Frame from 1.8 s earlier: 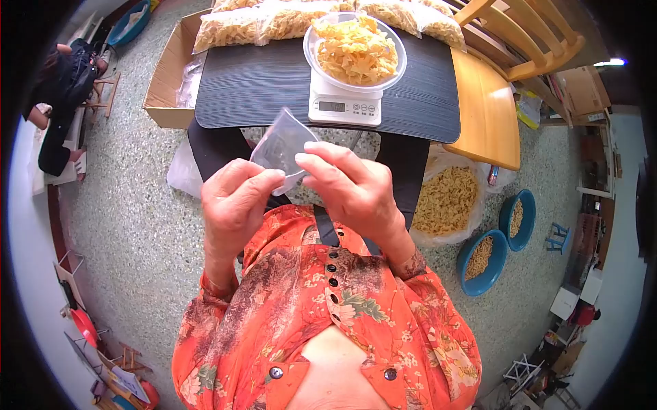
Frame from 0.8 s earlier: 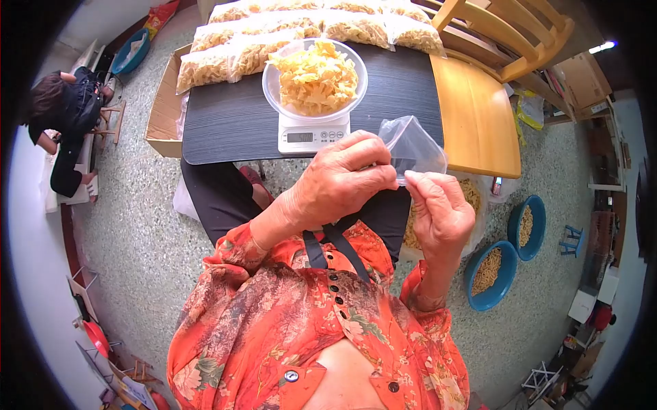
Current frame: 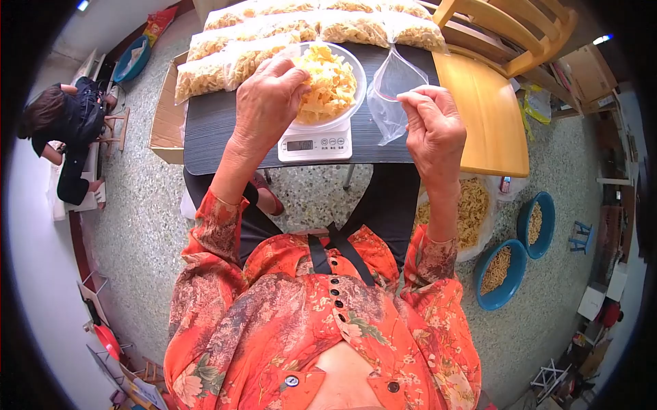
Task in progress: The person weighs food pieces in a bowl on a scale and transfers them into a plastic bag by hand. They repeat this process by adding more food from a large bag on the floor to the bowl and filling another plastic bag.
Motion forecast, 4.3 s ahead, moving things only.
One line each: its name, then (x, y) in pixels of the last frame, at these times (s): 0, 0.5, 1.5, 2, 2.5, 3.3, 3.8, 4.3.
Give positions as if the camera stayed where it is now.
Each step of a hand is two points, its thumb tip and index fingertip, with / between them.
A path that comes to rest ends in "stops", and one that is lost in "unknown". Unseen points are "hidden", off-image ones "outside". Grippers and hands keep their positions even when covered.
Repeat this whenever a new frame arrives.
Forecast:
small clear zip bag: (395, 92) (394, 92) (391, 93) (394, 108) (390, 89) (379, 82) (389, 90) (388, 98)
yellow dried food piece: (306, 78) (283, 39) (389, 68) (388, 119) (376, 100) (358, 94) (378, 117) hidden
yellow dried food piece: hidden hidden hidden hidden hidden hidden (337, 161) (385, 100)
left hand: (310, 90)/(306, 71) (266, 56)/(272, 49) (376, 76)/(372, 68) (343, 211)/(321, 197) (323, 159)/(331, 155) (327, 206)/(333, 204) (328, 169)/(331, 166) (371, 87)/(387, 73)
right hand: (406, 102)/(406, 94) (397, 111)/(398, 101) (387, 111)/(387, 102) (398, 107)/(401, 103) (392, 125)/(387, 109) (386, 110)/(382, 96) (386, 114)/(385, 103) (381, 126)/(382, 116)

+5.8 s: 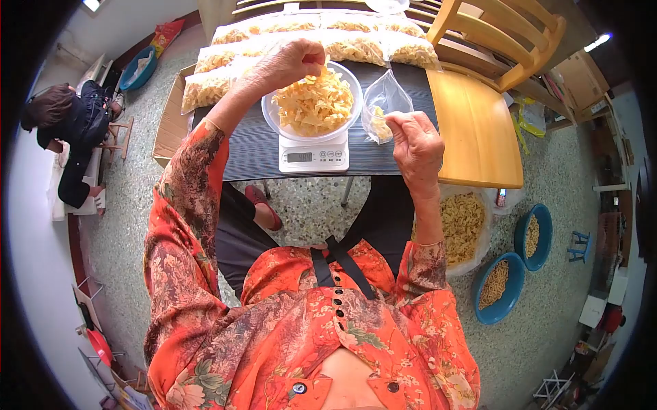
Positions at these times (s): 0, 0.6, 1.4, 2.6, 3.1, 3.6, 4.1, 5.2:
pinch of yellow dried food pieces: (320, 74) (300, 36) (324, 13) hidden hidden hidden hidden hidden
pinch of yellow dried food pieces: hidden hidden hidden (317, 89) (316, 88) (379, 101) hidden hidden
left hand: (319, 70)/(320, 65) (293, 34)/(293, 28) (300, 3)/outside (310, 92)/(314, 82) (309, 87)/(308, 85) (383, 98)/(376, 89) (299, 84)/(306, 69) (283, 53)/(286, 45)
right hand: (386, 121)/(393, 118) (382, 124)/(387, 120) (375, 123)/(379, 116) (392, 133)/(397, 126) (384, 134)/(390, 126) (375, 134)/(379, 126) (384, 136)/(389, 129) (376, 136)/(380, 128)

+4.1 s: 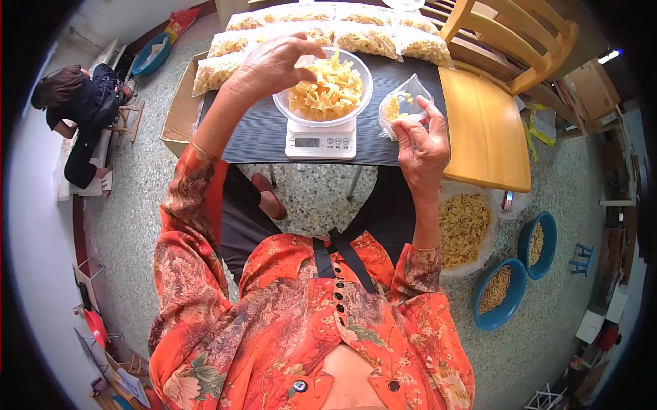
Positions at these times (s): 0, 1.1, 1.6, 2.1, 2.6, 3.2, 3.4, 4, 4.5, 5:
small clear zip bag: (403, 105) (395, 102) (395, 101) (413, 107) (415, 106) (413, 118) (415, 117) (418, 121) (424, 115) (421, 111)
pinch of yellow dried food pieces: hidden (293, 34) (280, 11) (414, 97) hidden hidden hidden hidden hidden hidden
left hand: (311, 70)/(319, 55) (296, 39)/(299, 31) (286, 14)/(283, 13) (410, 94)/(415, 86) (399, 104)/(416, 98) (391, 108)/(397, 110) (393, 108)/(400, 111) (399, 117)/(410, 113) (408, 124)/(410, 120) (405, 121)/(411, 119)
right hand: (394, 127)/(400, 120) (386, 126)/(391, 119) (385, 123)/(389, 115) (393, 126)/(398, 116) (411, 125)/(413, 118) (428, 121)/(431, 115) (427, 120)/(429, 114) (427, 123)/(428, 116) (414, 130)/(421, 111) (417, 128)/(419, 121)

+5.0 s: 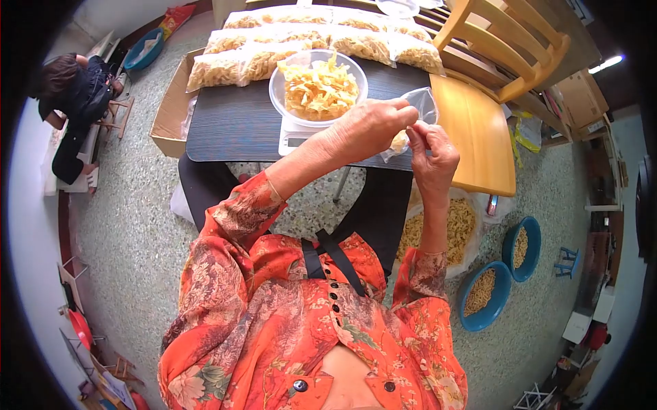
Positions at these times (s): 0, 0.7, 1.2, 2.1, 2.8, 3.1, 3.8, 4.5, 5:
small clear zip bag: (415, 115) (406, 121) (404, 119) (403, 118) (401, 117) (398, 115) (404, 116) stops
pinch of yellow dried food pieces: hidden hidden hidden (329, 69) (328, 65) (315, 43) (408, 91) hidden hidden
left hand: (399, 124)/(405, 122) (289, 83)/(295, 71) (294, 56)/(293, 54) (313, 73)/(321, 63) (321, 68)/(321, 67) (310, 45)/(312, 45) (398, 87)/(400, 82) (378, 94)/(380, 86) (333, 107)/(348, 89)
right hand: (410, 131)/(412, 125) (411, 128)/(415, 124) (406, 128)/(409, 124) (395, 131)/(402, 124) (394, 130)/(401, 123) (392, 128)/(399, 121) (392, 128)/(398, 121) (404, 129)/(412, 125) (398, 129)/(406, 123)

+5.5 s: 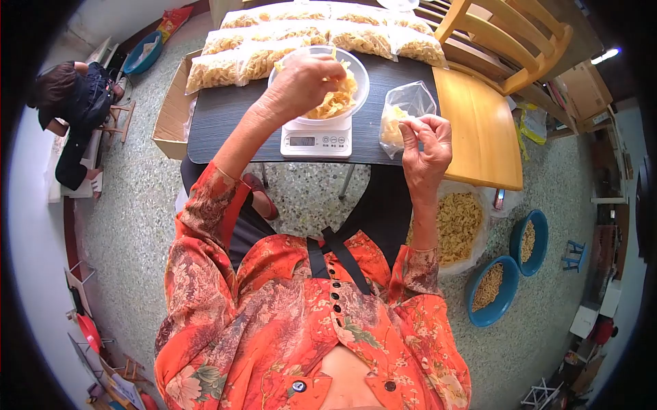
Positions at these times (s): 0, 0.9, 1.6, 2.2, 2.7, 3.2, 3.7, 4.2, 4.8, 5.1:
small clear zip bag: (407, 113) (403, 109) (411, 115) (401, 116) (400, 116) (404, 113) (404, 112) (404, 112) (396, 103) (402, 115)
pinch of yellow dried food pieces: (339, 84) (383, 72) (406, 114) hidden hidden hidden hidden hidden hidden hidden
pinch of yellow dried food pieces: hidden hidden hidden hidden (333, 87) (318, 70) (318, 57) (316, 33) (356, 33) (403, 82)
left hand: (339, 84)/(338, 77) (372, 73)/(377, 70) (400, 99)/(402, 95) (307, 102)/(334, 92) (322, 97)/(327, 94) (312, 69)/(315, 62) (310, 50)/(310, 39) (294, 26)/(299, 21) (314, 18)/(325, 13) (392, 73)/(392, 67)
right hand: (399, 126)/(407, 119) (395, 127)/(402, 119) (402, 129)/(409, 123) (399, 128)/(405, 122) (397, 126)/(403, 121) (397, 126)/(405, 120) (396, 126)/(404, 120) (396, 125)/(403, 119) (386, 113)/(392, 109) (396, 122)/(403, 116)

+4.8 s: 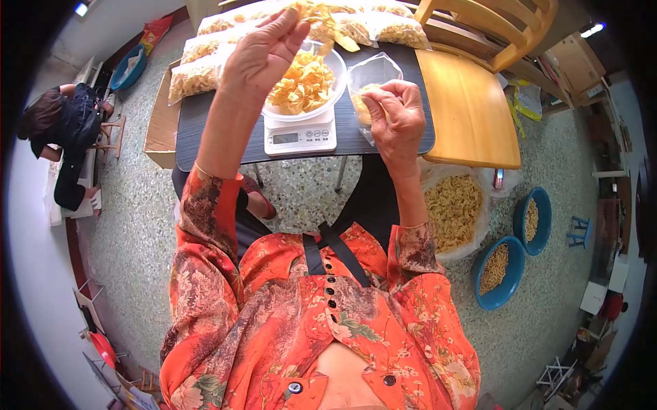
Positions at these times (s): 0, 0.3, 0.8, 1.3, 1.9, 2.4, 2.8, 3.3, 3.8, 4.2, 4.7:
small clear zip bag: (373, 87) (381, 98) (398, 102) (394, 99) (386, 99) (385, 98) (384, 96) (380, 97) (391, 113) (412, 114) (394, 114)
pinch of yellow dried food pieces: (323, 23) (378, 65) (396, 92) (392, 90) (389, 92) (386, 92) (386, 90) hidden hidden hidden hidden
pinch of yellow dried food pieces: hidden hidden hidden hidden (297, 62) (288, 47) (269, 40) (374, 59) (395, 93) hidden hidden
left hand: (279, 13)/(290, 7) (364, 57)/(365, 52) (393, 80)/(396, 73) (394, 92)/(392, 81) (291, 67)/(290, 56) (282, 50)/(280, 41) (247, 36)/(252, 36) (355, 53)/(358, 53) (392, 99)/(396, 90) (395, 101)/(392, 88) (392, 125)/(408, 106)
right hand: (363, 99)/(369, 94) (375, 106)/(381, 100) (387, 112)/(392, 106) (390, 113)/(395, 107) (383, 114)/(389, 108) (381, 114)/(386, 108) (379, 113)/(385, 107) (372, 111)/(378, 102) (384, 115)/(389, 110) (423, 99)/(424, 96) (435, 93)/(436, 92)

